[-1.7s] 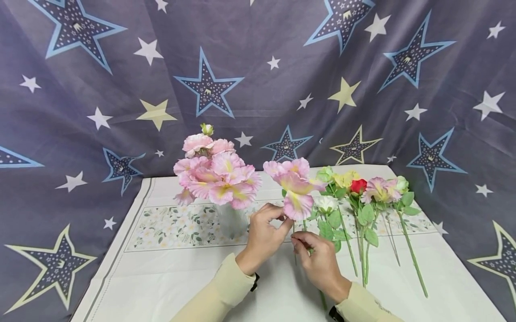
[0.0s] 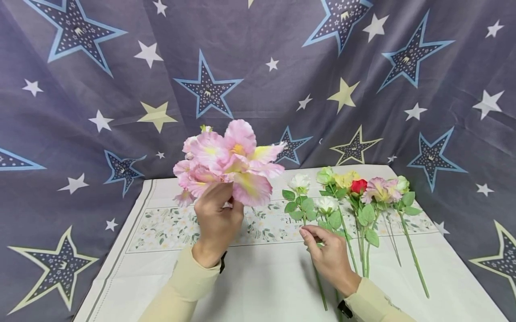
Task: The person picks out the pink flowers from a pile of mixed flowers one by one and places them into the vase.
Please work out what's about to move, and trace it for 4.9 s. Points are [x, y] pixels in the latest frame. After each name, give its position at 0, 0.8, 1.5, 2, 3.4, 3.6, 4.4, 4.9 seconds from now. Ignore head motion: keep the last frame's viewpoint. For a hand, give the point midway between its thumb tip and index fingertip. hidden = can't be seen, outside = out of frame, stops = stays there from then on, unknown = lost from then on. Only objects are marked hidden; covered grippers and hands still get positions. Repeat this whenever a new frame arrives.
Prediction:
pink iris flower with yellow streaks: [238, 159] [222, 152] [217, 149] [229, 152] [240, 162] [241, 164] [232, 167] [232, 170]
left hand: [226, 201] [213, 180] [207, 179] [205, 183] [227, 182] [226, 184] [223, 192] [236, 199]

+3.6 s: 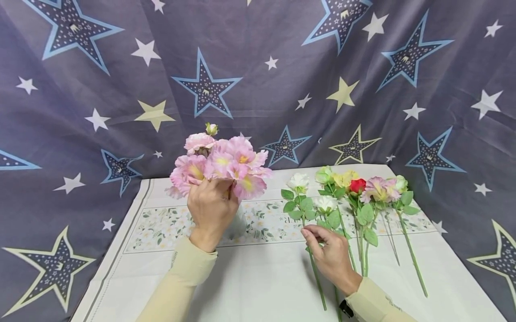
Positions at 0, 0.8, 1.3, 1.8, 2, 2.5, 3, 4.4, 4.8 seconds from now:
pink iris flower with yellow streaks: [239, 164] [231, 167] stops
left hand: [225, 184] [222, 192] [235, 199] [254, 214] [257, 218] [258, 224] [256, 229] [245, 235] [243, 235]
right hand: [296, 228] [297, 229] [299, 228] [305, 225] [308, 223] [317, 221] [327, 216] [375, 217] [381, 232]

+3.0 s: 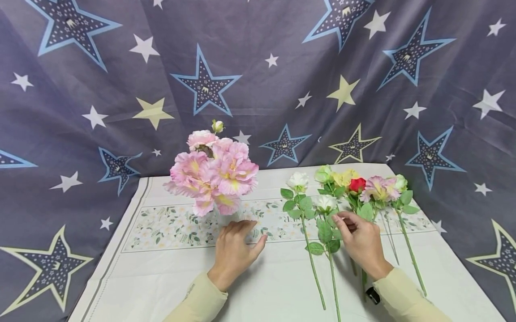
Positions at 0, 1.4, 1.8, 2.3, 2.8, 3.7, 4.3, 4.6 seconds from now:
pink iris flower with yellow streaks: [381, 189] [381, 189] [381, 189] [380, 189] [382, 186] [380, 167] [367, 163] [355, 163]
left hand: [255, 228] [244, 234] [243, 234] [242, 234] [242, 235] [244, 235] [246, 233] [247, 232]
right hand: [327, 216] [375, 216] [381, 231] [385, 235] [385, 233] [369, 216] [352, 215] [342, 216]

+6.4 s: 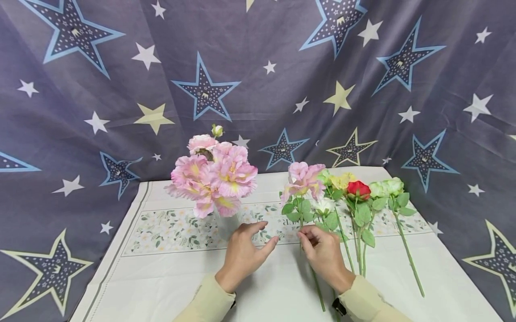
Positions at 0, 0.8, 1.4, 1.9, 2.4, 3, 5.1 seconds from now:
pink iris flower with yellow streaks: [304, 181] [287, 190] [286, 194] [286, 198] [288, 206] [270, 199] hidden
left hand: [267, 229] [277, 220] [274, 224] [277, 221] [275, 221] [254, 210] unknown
right hand: [291, 233] [279, 240] [278, 243] [277, 244] [278, 244] [289, 232] [297, 227]

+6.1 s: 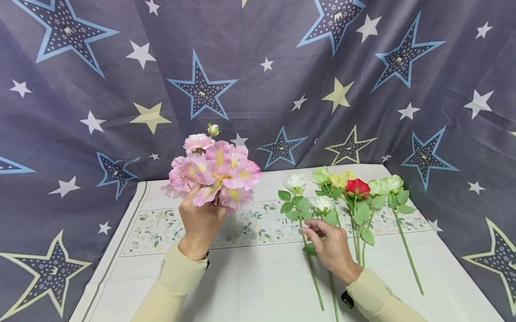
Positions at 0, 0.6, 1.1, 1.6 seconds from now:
left hand: [216, 186] [219, 194] [214, 194] [213, 204]

